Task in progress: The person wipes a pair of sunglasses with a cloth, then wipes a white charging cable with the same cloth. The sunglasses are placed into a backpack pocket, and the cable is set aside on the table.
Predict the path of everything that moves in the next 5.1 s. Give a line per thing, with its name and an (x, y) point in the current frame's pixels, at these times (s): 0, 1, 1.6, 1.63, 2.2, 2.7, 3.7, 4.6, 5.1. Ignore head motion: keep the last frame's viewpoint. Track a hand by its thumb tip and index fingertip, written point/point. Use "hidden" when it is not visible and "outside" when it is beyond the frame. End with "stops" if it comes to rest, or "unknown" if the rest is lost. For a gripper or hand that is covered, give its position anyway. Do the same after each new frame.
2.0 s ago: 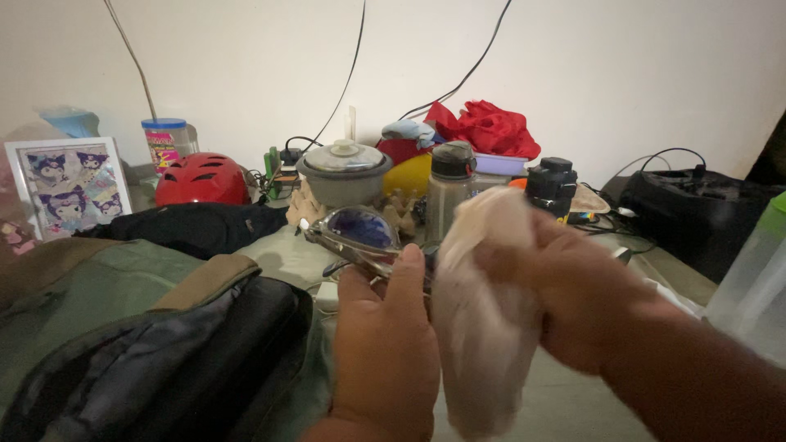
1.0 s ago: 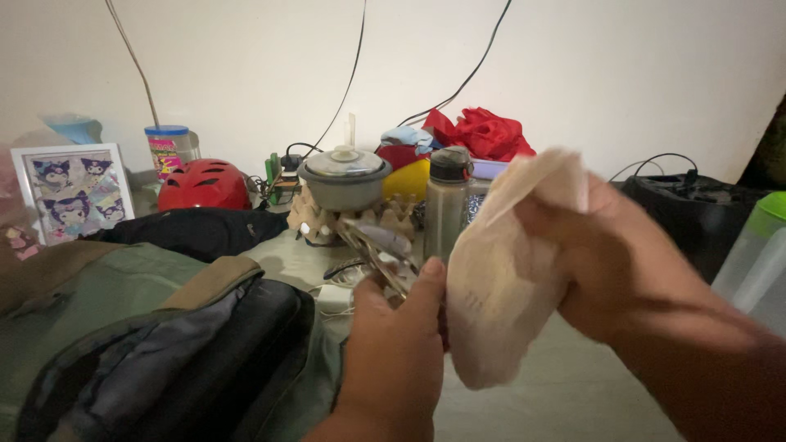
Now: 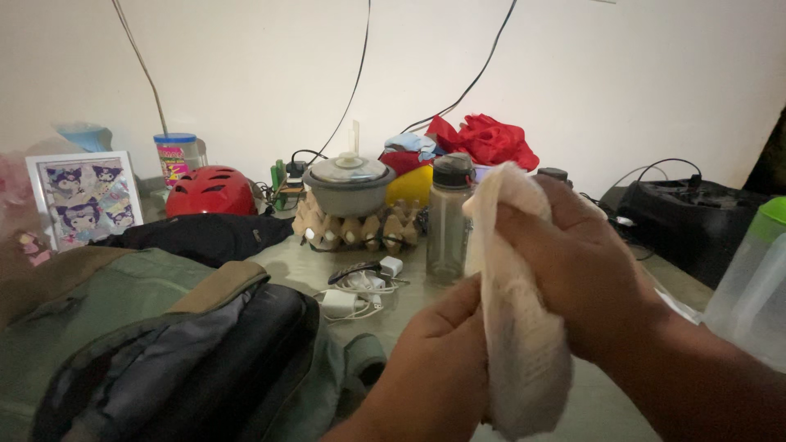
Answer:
clear-framed sunglasses: hidden hidden (489, 265) (489, 265) (458, 251) (471, 257) (474, 254) (477, 259) (470, 252)
pale perforated cloth: (518, 304) (500, 308) (536, 300) (535, 301) (509, 307) (521, 306) (520, 303) (528, 308) (518, 299)
left hand: (494, 299)/(522, 286) (481, 298)/(503, 274) (487, 297)/(503, 280) (488, 295)/(507, 281) (463, 284)/(487, 264) (475, 281)/(490, 260) (471, 285)/(475, 254) (471, 288)/(465, 251) (463, 282)/(470, 253)
right hand: (511, 195)/(488, 204) (491, 216)/(475, 229) (546, 188)/(512, 225) (546, 189)/(514, 226) (493, 228)/(465, 228) (511, 226)/(489, 225) (514, 221)/(485, 232) (521, 243)/(497, 253) (507, 213)/(484, 226)

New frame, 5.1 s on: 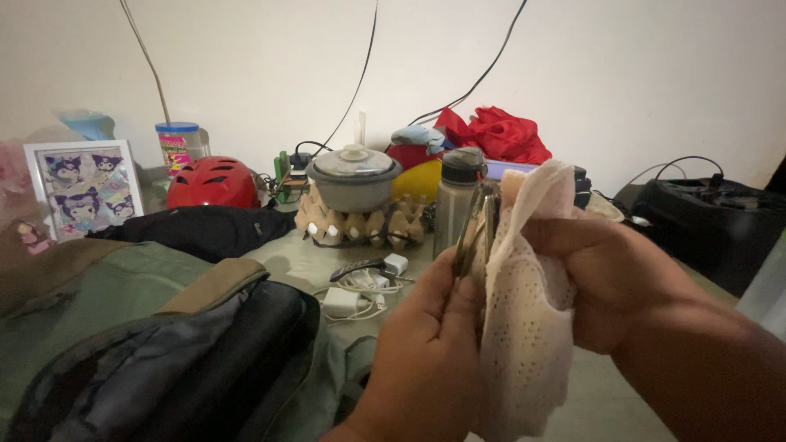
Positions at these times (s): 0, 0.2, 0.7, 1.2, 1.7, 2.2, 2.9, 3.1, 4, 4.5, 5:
clear-framed sunglasses: (479, 252) (483, 257) (482, 248) (481, 253) (489, 256) (491, 254) (488, 245) (493, 255) (499, 267) stops
pale perforated cloth: (528, 301) (530, 300) (537, 301) (535, 298) (541, 290) (539, 294) (540, 297) (549, 290) (562, 285) (553, 278) (569, 225)
left hand: (471, 283)/(478, 252) (465, 280)/(472, 257) (485, 274)/(481, 253) (490, 286)/(476, 253) (496, 290)/(491, 257) (499, 291)/(480, 253) (493, 274)/(498, 241) (494, 276)/(505, 250) (482, 279)/(502, 269) (488, 284)/(501, 262) (483, 284)/(496, 261)
right hand: (519, 211)/(493, 224) (529, 217)/(512, 219) (526, 230)/(505, 229) (527, 221)/(507, 232) (540, 206)/(522, 220) (551, 218)/(524, 235) (530, 228)/(499, 220) (535, 218)/(513, 207) (537, 225)/(517, 202) (543, 204)/(523, 202) (572, 208)/(571, 183)

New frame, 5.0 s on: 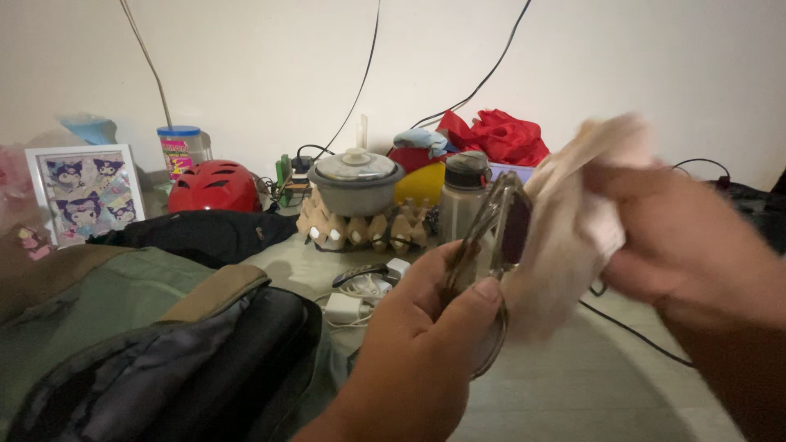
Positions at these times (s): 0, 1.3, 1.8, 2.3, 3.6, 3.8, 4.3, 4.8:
clear-framed sunglasses: (499, 265) (494, 250) (458, 164) (479, 185) (476, 217) (463, 229) (441, 259) (418, 255)
pale perforated cloth: (571, 227) (568, 213) (505, 270) (535, 269) (532, 309) (538, 322) (543, 358) (504, 343)
left hand: (484, 288)/(497, 265) (498, 283)/(492, 245) (466, 185)/(462, 179) (491, 214)/(484, 215) (473, 219)/(487, 232) (456, 227)/(472, 249) (415, 243)/(434, 298) (417, 246)/(435, 271)
right hand: (574, 210)/(572, 185) (608, 110)/(582, 114) (491, 197)/(477, 188) (528, 194)/(519, 180) (527, 229)/(499, 213) (539, 250)/(511, 220) (539, 274)/(495, 232) (495, 255)/(477, 239)

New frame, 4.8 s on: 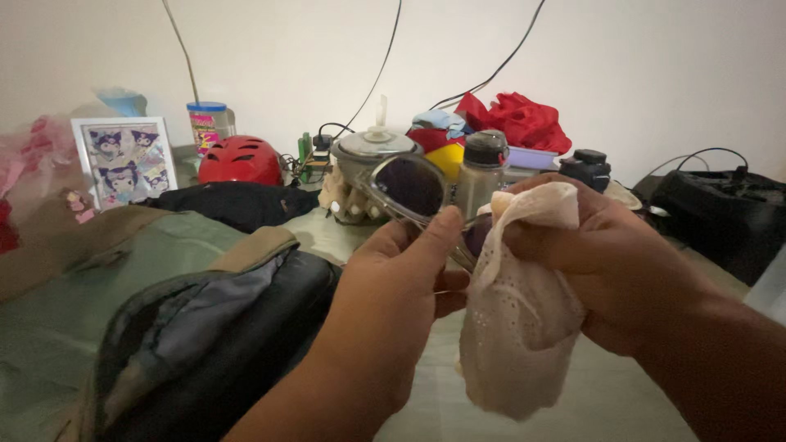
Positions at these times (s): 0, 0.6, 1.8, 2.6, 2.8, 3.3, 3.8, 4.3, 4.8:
clear-framed sunglasses: (447, 217) (419, 220) (426, 233) (350, 259) (340, 269) (393, 255) (462, 254) (470, 243) (417, 279)
pale perforated cloth: (522, 301) (475, 320) (501, 312) (501, 311) (502, 347) (496, 370) stops
green backpack: (178, 322) (178, 322) (178, 322) (178, 322) (178, 322) (178, 322) (178, 322) (178, 322) (202, 346)
left hand: (448, 208)/(461, 234) (435, 221)/(443, 248) (428, 239)/(448, 247) (344, 253)/(359, 275) (335, 264)/(349, 287) (393, 251)/(394, 289) (459, 257)/(458, 288) (445, 293)/(426, 290) (241, 313)/(209, 304)
right hand: (517, 223)/(499, 209) (449, 267)/(438, 230) (495, 258)/(480, 216) (497, 257)/(486, 245) (488, 302)/(479, 292) (448, 281)/(417, 263) (497, 269)/(483, 281) (503, 249)/(486, 262) (450, 277)/(423, 288)

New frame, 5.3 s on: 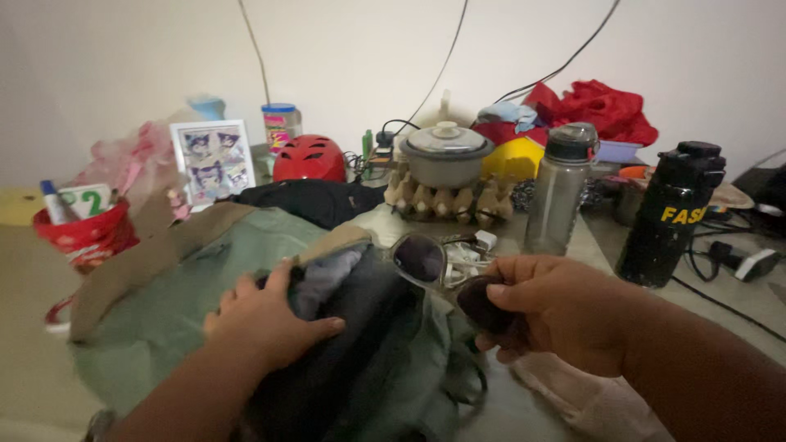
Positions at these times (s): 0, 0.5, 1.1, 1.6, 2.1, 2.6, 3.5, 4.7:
clear-framed sunglasses: (450, 282) (409, 283) (366, 255) hidden hidden hidden hidden hidden
pale perforated cloth: (583, 395) (583, 395) (583, 395) (583, 395) (583, 395) (583, 395) (564, 365) (575, 337)
green backpack: (276, 338) (274, 324) (276, 331) (277, 325) (280, 317) (251, 309) (317, 274) (317, 274)
left hand: (339, 330)/(285, 259) (290, 254)/(289, 266) (308, 256)/(303, 257) (319, 260)/(311, 254) (332, 287)/(325, 273) (362, 280)/(344, 223) (483, 376)/(472, 335) (459, 306)/(450, 282)
right hand: (486, 285)/(468, 294) (437, 281)/(428, 292) (373, 261)/(381, 258) (367, 267)/(373, 254) (388, 283)/(391, 272) (480, 303)/(489, 302) (565, 411)/(545, 351) (573, 380)/(539, 324)

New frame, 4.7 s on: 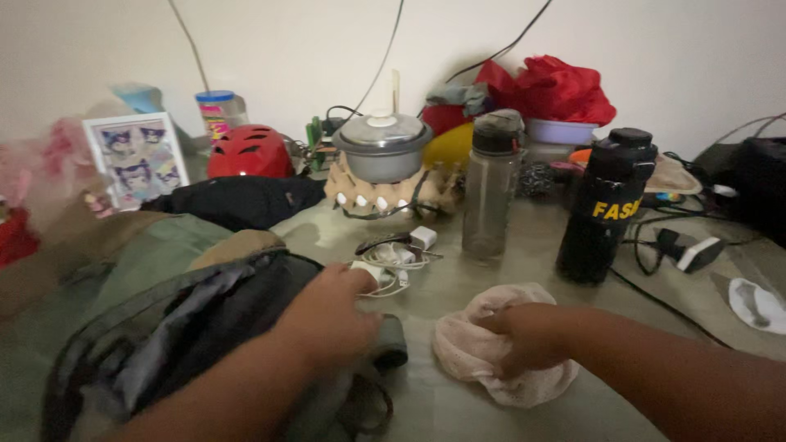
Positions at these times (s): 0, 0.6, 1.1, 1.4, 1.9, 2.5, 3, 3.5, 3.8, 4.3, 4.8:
pale perforated cloth: (497, 344) (472, 317) (464, 302) (459, 300) (464, 305) (474, 315) (499, 353) hidden hidden hidden hidden
white charger with cable: (371, 276) (388, 284) (392, 288) (394, 290) (417, 269) (390, 244) (386, 274) (412, 266) (481, 407) (446, 229) (451, 219)
left hand: (377, 316)/(372, 289) (372, 297)/(369, 278) (376, 316)/(377, 273) (386, 313)/(383, 277) (419, 282)/(405, 255) (392, 226)/(401, 235) (389, 249)/(394, 271) (382, 230)/(410, 249) (449, 208)/(498, 214) (476, 217)/(481, 231) (454, 199)/(488, 209)
right hand: (499, 385)/(477, 325) (504, 379)/(479, 321) (500, 370)/(484, 316) (495, 368)/(479, 315) (498, 371)/(479, 313) (500, 374)/(480, 313) (522, 375)/(512, 367) (516, 253)/(507, 245) (454, 260)/(457, 206) (514, 196)/(505, 181) (480, 219)/(485, 177)

